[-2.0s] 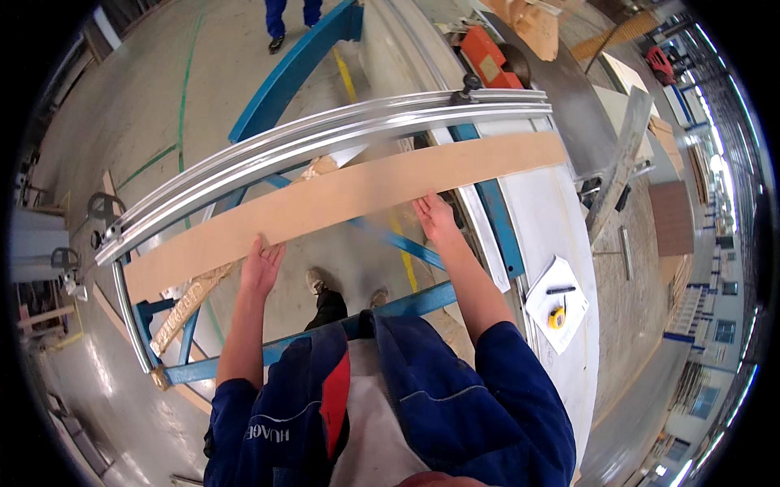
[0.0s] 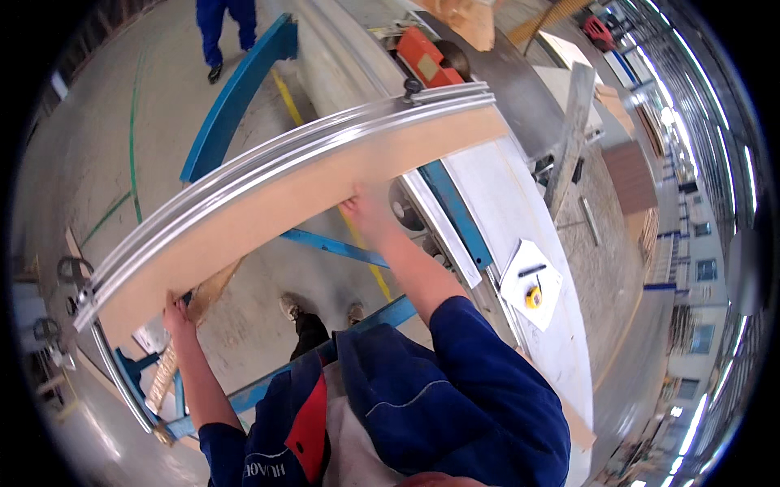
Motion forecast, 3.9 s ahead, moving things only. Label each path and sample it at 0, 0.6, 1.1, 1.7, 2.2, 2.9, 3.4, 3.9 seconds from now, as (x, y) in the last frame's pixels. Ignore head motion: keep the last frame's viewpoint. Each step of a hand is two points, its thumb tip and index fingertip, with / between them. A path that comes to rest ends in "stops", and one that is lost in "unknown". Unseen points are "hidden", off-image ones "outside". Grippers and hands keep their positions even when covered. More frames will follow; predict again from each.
long tan MDF strip: (292, 197) (321, 172) hidden (552, 146) (271, 263) (247, 260) (250, 242) (246, 226)
left hand: (167, 293)/(170, 291) (105, 333)/(104, 315) unknown
right hand: (353, 193)/(342, 186) (428, 170)/(400, 153) unknown

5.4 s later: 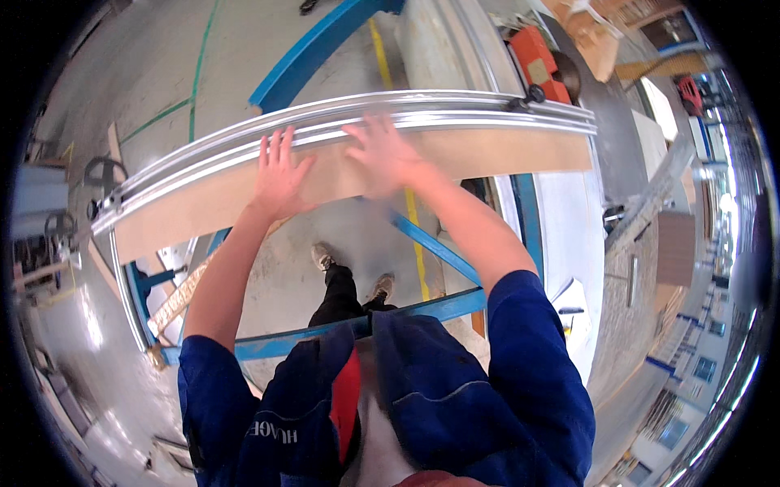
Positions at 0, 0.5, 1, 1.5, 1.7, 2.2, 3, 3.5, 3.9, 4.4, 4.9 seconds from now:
long tan MDF strip: (344, 168) (405, 156) (386, 161) (386, 163) (394, 163) (400, 166) (393, 165) (355, 167) (316, 181) (365, 165) (420, 168)
left hand: (315, 202)/(316, 155) (333, 194)/(341, 149) (333, 199)/(338, 154) (337, 199)/(341, 153) (336, 198)/(341, 153) (331, 201)/(341, 147) (333, 198)/(339, 154) (335, 206)/(342, 172) (334, 204)/(335, 172) (328, 203)/(330, 176) (331, 197)/(346, 143)
right hand: (375, 195)/(355, 151) (379, 201)/(374, 162) (421, 198)/(437, 182) (381, 193)/(380, 192) (374, 196)/(376, 196) (370, 195)/(373, 198) (366, 194)/(365, 190) (367, 193)/(373, 194) (370, 193)/(378, 191) (368, 194)/(373, 192) (363, 195)/(368, 195)

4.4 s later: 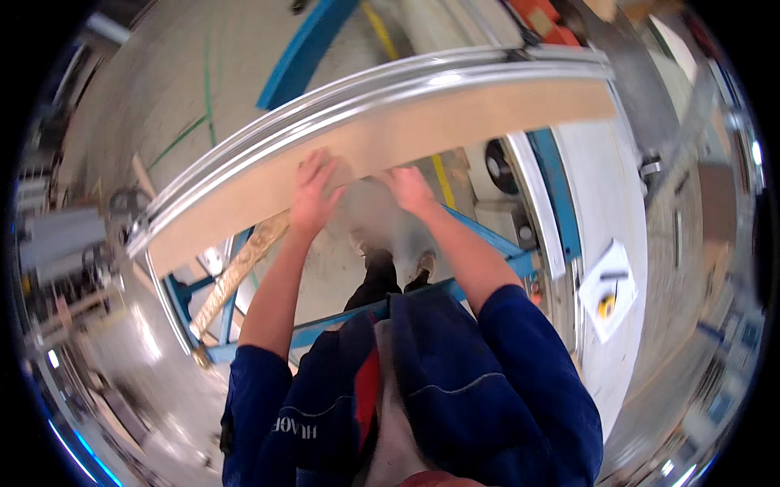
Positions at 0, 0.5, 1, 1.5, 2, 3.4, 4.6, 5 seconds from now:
long tan MDF strip: (360, 145) (356, 134) (363, 122) (395, 73) (338, 159) stops
long tan MDF strip: (579, 412) (579, 412) (579, 412) (579, 412) (587, 411) (377, 261) (280, 239) (251, 250)
left hand: (340, 189)/(336, 162) (340, 182)/(342, 127) (339, 180)/(353, 127) (323, 164)/(338, 118) (529, 280)/(527, 266) (173, 295)/(175, 299) (170, 269)/(166, 270) (168, 269)/(172, 270)
right hand: (378, 173)/(386, 170) (373, 175)/(381, 174) (377, 181)/(385, 178) (512, 373)/(506, 361) (541, 358)/(542, 344) (450, 227)/(442, 214) (419, 196)/(404, 193) (421, 196)/(408, 192)

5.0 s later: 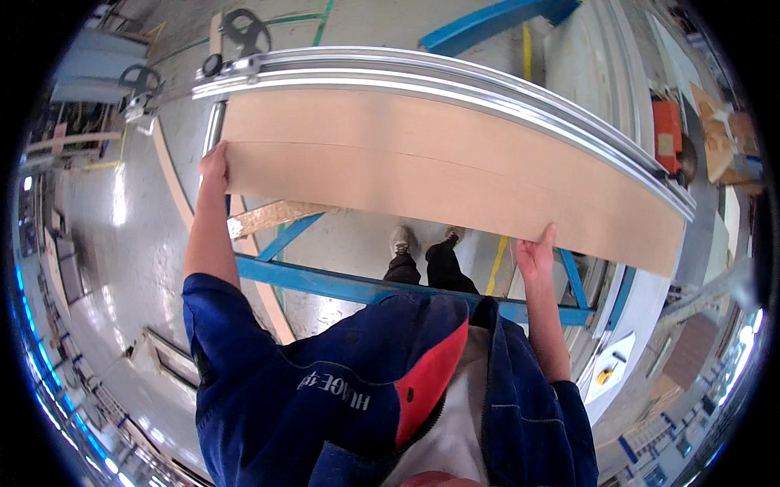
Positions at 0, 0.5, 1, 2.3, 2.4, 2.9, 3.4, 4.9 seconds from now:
long tan MDF strip: (414, 185) (396, 189) (376, 190) (353, 194) (355, 193) (421, 193) (493, 215) (532, 222)
left hand: (222, 144)/(223, 146) (222, 147)/(221, 145) (240, 188)/(225, 201) (248, 191)/(221, 198) (248, 191)/(222, 199) (235, 194)/(225, 201) (244, 178)/(239, 199) (228, 182)/(231, 193)
right hand: (554, 224)/(538, 212) (556, 220)/(541, 209) (567, 226)/(551, 213) (577, 224)/(559, 217) (579, 226)/(560, 218) (565, 234)/(543, 220) (616, 275)/(610, 279) (640, 264)/(639, 271)

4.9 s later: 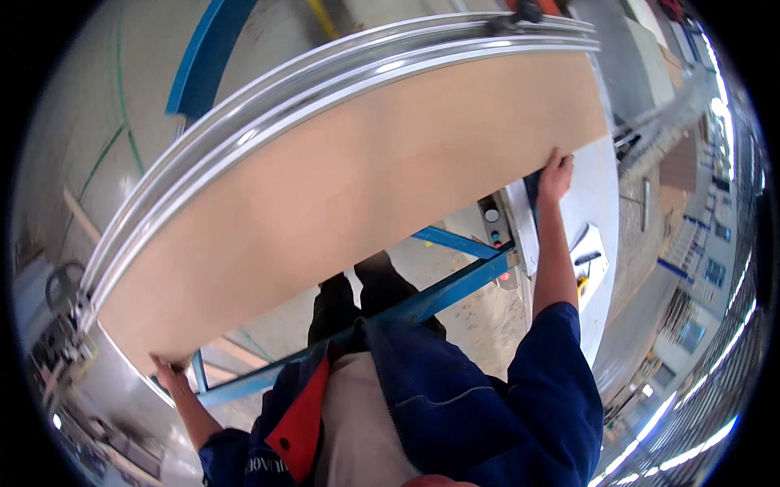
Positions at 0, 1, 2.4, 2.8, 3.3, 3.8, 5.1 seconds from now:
long tan MDF strip: (341, 237) (265, 277) (314, 225) (300, 240) (236, 215) (238, 179) (207, 193)
left hand: (149, 354)/(160, 351) (156, 349)/(160, 356) (175, 333)/(183, 332) (205, 315)/(208, 298) (185, 282)/(199, 270) (177, 271)/(187, 268) (170, 285)/(159, 299)
right hand: (556, 149)/(561, 155) (551, 147)/(557, 140) (420, 221)/(440, 207) (449, 184)/(440, 168) (433, 133)/(423, 124) (428, 96)/(415, 95) (436, 94)/(435, 91)

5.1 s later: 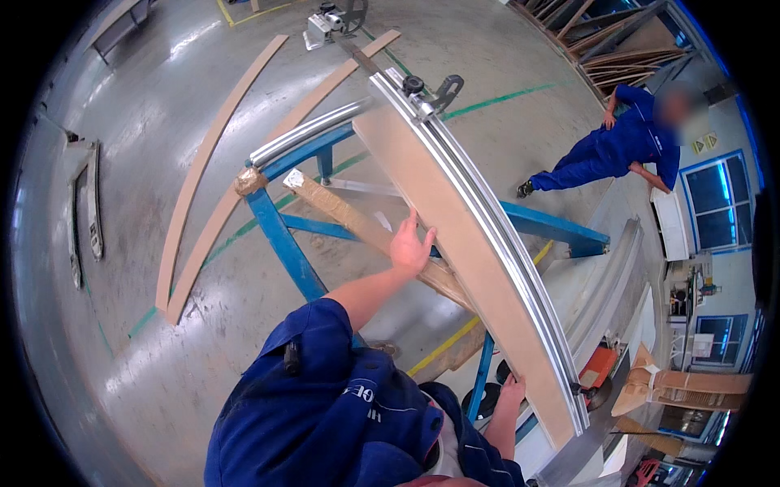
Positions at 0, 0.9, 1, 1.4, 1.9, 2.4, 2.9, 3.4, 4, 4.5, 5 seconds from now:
long tan MDF strip: (469, 258) (473, 251) (475, 254) (474, 252) (474, 252) (475, 256) (465, 247) (458, 288) (443, 335) (415, 319) (411, 331)
left hand: (433, 232)/(412, 209) (434, 233)/(417, 215) (436, 235)/(419, 217) (435, 235)/(417, 217) (436, 237)/(418, 217) (421, 210)/(403, 193) (379, 137)/(355, 119) (341, 153)/(336, 150) (304, 155)/(311, 160) (307, 173)/(293, 181) (446, 283)/(462, 271)
right hand: (522, 376)/(520, 375) (527, 376)/(524, 373) (527, 379)/(524, 375) (526, 378)/(522, 376) (526, 379)/(522, 377) (524, 380)/(521, 377) (521, 373)/(515, 372) (503, 375)/(501, 367) (472, 382)/(468, 373) (460, 399)/(456, 387) (456, 396)/(442, 392)

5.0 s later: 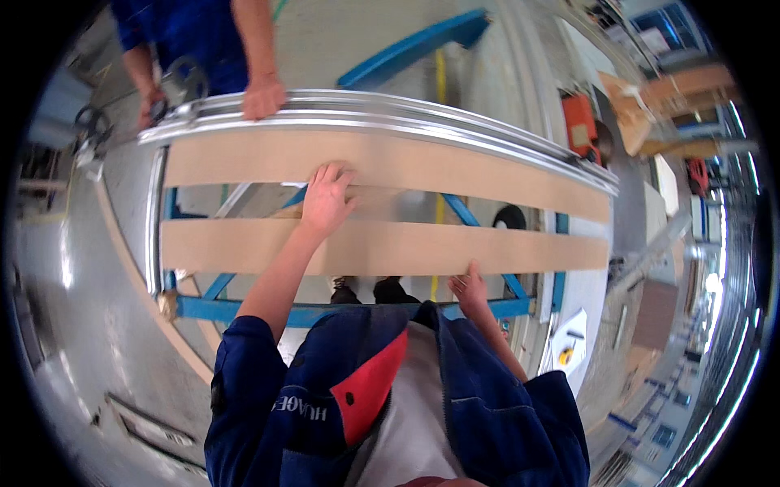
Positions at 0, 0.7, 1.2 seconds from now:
long tan MDF strip: (384, 248) (410, 249) (393, 251)
left hand: (351, 198)/(353, 175) (411, 194)/(431, 183) (425, 184)/(437, 174)

